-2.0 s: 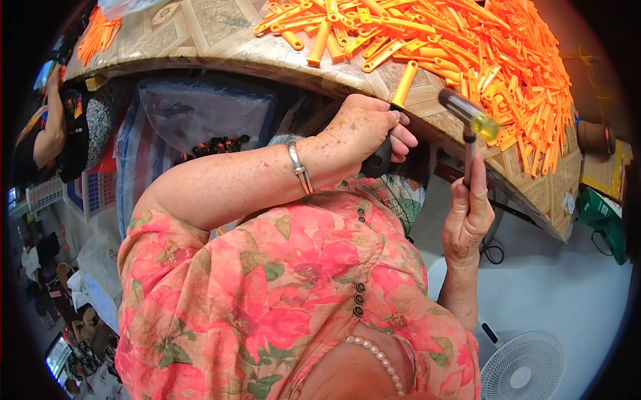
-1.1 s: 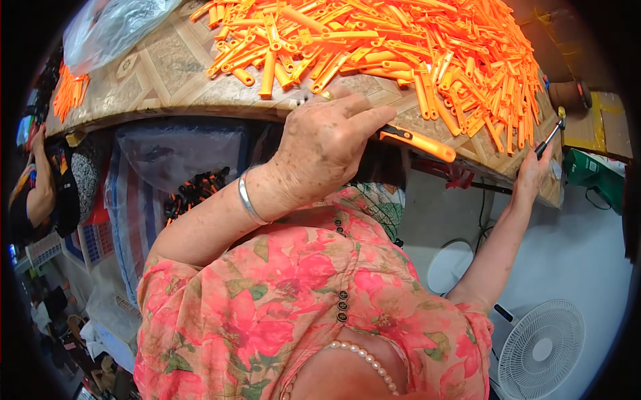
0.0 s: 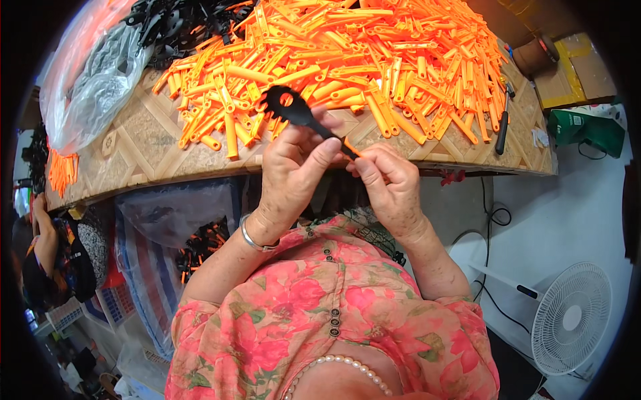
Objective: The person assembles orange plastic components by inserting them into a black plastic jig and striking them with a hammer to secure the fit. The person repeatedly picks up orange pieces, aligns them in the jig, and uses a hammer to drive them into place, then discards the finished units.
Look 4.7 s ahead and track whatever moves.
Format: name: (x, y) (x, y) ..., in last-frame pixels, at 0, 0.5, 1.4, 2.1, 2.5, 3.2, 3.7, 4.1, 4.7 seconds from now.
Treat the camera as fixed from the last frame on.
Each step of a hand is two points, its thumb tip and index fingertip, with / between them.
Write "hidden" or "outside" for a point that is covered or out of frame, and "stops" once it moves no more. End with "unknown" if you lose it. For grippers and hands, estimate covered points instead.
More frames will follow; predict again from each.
black pasta spoon with orange handle: (322, 130) (313, 126) (314, 126) (326, 140) (327, 143) (321, 140) (320, 131) (315, 124) (325, 131)
orange plastic handle cover: hidden hidden hidden hidden hidden hidden (404, 93) (365, 147) (362, 146)
left hand: (332, 142)/(319, 112) (319, 127)/(329, 123) (319, 128)/(329, 124) (337, 149)/(344, 138) (342, 152)/(345, 141) (331, 147)/(342, 139) (328, 137)/(337, 132) (317, 124)/(329, 117) (334, 136)/(344, 125)
right hand: (357, 160)/(357, 166) (439, 99)/(439, 89) (425, 114)/(428, 107) (330, 86)/(321, 72) (307, 86)/(303, 75) (399, 86)/(395, 76) (378, 79)/(383, 74) (375, 152)/(361, 134) (367, 151)/(362, 131)

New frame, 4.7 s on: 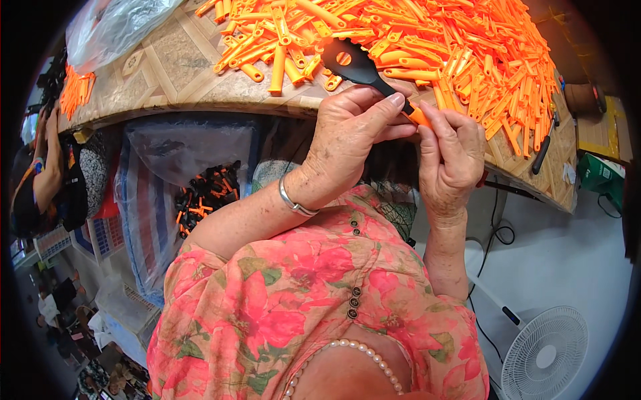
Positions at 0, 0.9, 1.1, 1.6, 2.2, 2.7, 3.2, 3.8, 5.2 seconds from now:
small hammer with yellow tip and black grip: (545, 147) (545, 147) (545, 147) (545, 147) (545, 147) (545, 147) (545, 147) (545, 147) (476, 155)
black pasta spoon with orange handle: (387, 91) (394, 96) (395, 98) (393, 98) (393, 96) (389, 99) (390, 103) (382, 160) (391, 130)
orange plastic handle cover: (421, 119) (418, 114) (427, 133) (421, 120) (416, 119) (418, 131) (412, 130) (404, 148) (403, 102)
left hand: (396, 98)/(407, 92) (404, 111)/(409, 99) (403, 117)/(406, 97) (405, 114)/(411, 96) (399, 110)/(409, 94) (398, 111)/(403, 91) (397, 121)/(404, 102) (390, 158)/(402, 170) (395, 133)/(404, 141)
right hand: (423, 125)/(426, 103) (410, 122)/(418, 98) (414, 127)/(431, 97) (417, 130)/(426, 111) (412, 127)/(422, 109) (406, 136)/(411, 126) (407, 136)/(410, 133) (426, 152)/(419, 128) (461, 181)/(473, 156)

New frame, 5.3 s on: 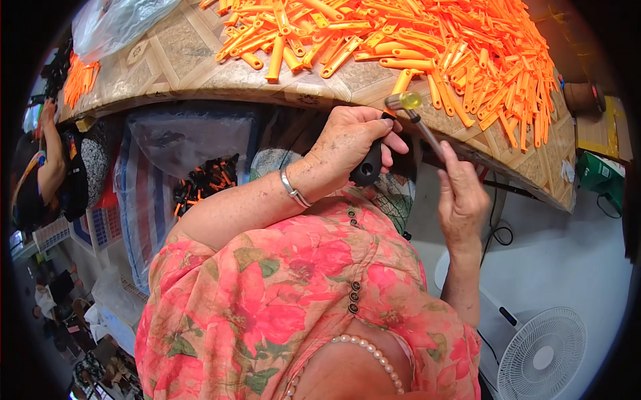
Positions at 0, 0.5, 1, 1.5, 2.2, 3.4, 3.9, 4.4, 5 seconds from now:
small hammer with yellow tip and black grip: (429, 137) (426, 128) (557, 159) (546, 149) stops
black pasta spoon with orange handle: (387, 119) (386, 117) (383, 117) (257, 157) hidden hidden hidden hidden hidden
orange plastic handle half: hidden hidden hidden hidden hidden (384, 45) (449, 68) (418, 80) (433, 74)
orange plastic handle cover: (401, 87) (400, 84) (410, 87) (268, 132) hidden hidden hidden hidden hidden
left hand: (391, 120)/(400, 129) (392, 119)/(400, 128) (376, 109)/(408, 119) (250, 163)/(271, 164) (218, 62)/(224, 55) (367, 59)/(369, 41) (347, 11)/(347, 1) outside outside
right hand: (442, 171)/(443, 142) (445, 163)/(448, 136) (545, 163)/(557, 159) (534, 146)/(544, 142) (537, 148)/(546, 144) (375, 58)/(382, 37) (451, 69)/(447, 52) (410, 90)/(415, 76) (435, 73)/(428, 60)

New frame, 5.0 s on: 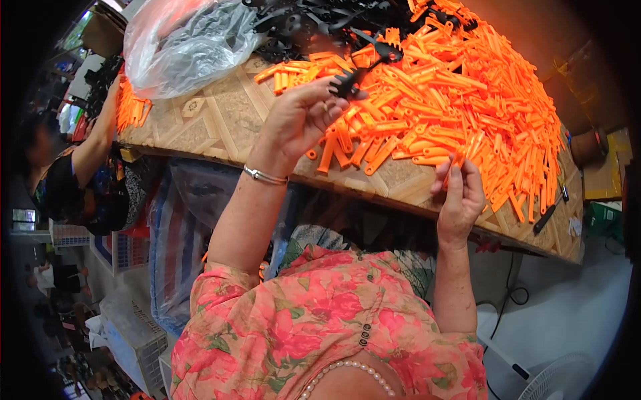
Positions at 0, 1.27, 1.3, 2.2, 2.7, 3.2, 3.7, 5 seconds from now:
black pasta spoon head: (359, 77) (409, 165) (404, 163) (392, 175) (391, 175) (389, 176) (392, 172) (413, 227)
orange plastic handle half: (454, 168) (463, 176) (461, 177) (434, 200) (431, 203) (432, 204) (439, 207) (427, 230)
left hand: (328, 87)/(347, 84) (420, 177)/(433, 171) (414, 170)/(428, 166) (415, 190)/(420, 175) (418, 195)/(423, 181) (415, 197)/(423, 184) (417, 200)/(422, 183) (407, 228)/(411, 221)
right hand: (455, 168)/(450, 155) (458, 186)/(460, 173) (459, 189)/(463, 174) (436, 203)/(440, 194) (434, 207)/(439, 195) (431, 205)/(436, 197) (427, 202)/(435, 195) (425, 237)/(427, 219)

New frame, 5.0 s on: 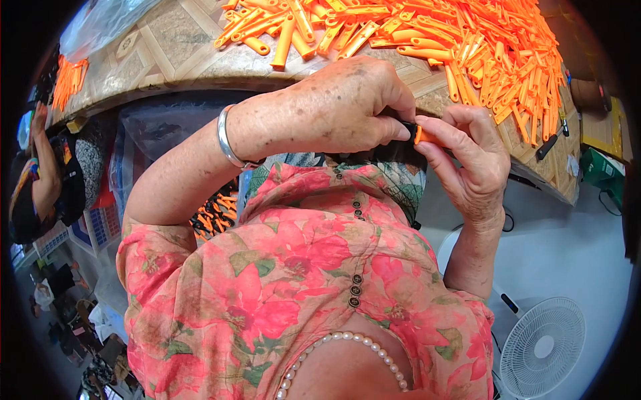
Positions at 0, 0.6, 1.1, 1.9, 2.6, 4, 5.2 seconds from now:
black pasta spoon head: (406, 130) (404, 135) (401, 136) (393, 136) (382, 136) (357, 150) (370, 148)
orange plastic handle half: (425, 135) (438, 142) (419, 141) (416, 142) (414, 141) (410, 109) (410, 91)
left hand: (397, 132)/(402, 123) (398, 140)/(399, 138) (394, 139)/(395, 136) (388, 151)/(380, 131) (370, 142)/(374, 129) (380, 139)/(396, 123) (389, 131)/(398, 119)
right hand: (421, 145)/(425, 120) (431, 151)/(435, 125) (416, 152)/(415, 124) (415, 146)/(412, 133) (400, 140)/(404, 133) (418, 126)/(414, 108) (504, 126)/(511, 100)

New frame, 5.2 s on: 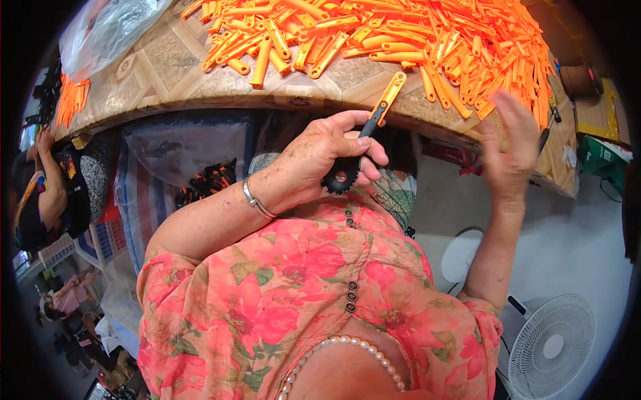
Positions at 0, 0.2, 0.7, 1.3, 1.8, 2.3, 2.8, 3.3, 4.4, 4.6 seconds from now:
small hammer with yellow tip and black grip: (546, 133) (546, 133) (546, 133) (546, 133) (546, 133) (546, 133) (546, 143) (506, 120) (400, 136) (401, 141)
black pasta spoon head: (353, 155) (351, 155) (364, 170) (372, 147) (353, 147) (350, 148) (352, 147) (356, 144) stops
orange plastic handle half: (389, 96) (383, 97) (410, 113) (404, 139) (369, 107) (370, 87) (370, 84) (370, 80) stops
left hand: (369, 137)/(380, 125) (368, 136)/(376, 125) (381, 154)/(399, 143) (378, 159)/(389, 138) (361, 129)/(373, 118) (359, 128)/(367, 116) (362, 126)/(371, 115) (364, 122)/(375, 117) stops
right hand: (490, 122)/(493, 95) (502, 114)/(511, 96) (512, 125)/(521, 100) (408, 139)/(410, 133) (377, 106)/(376, 95) (415, 97)/(410, 81) (539, 136)/(553, 133) (494, 155)/(505, 124) (423, 170)/(421, 133) (423, 173)/(415, 139)

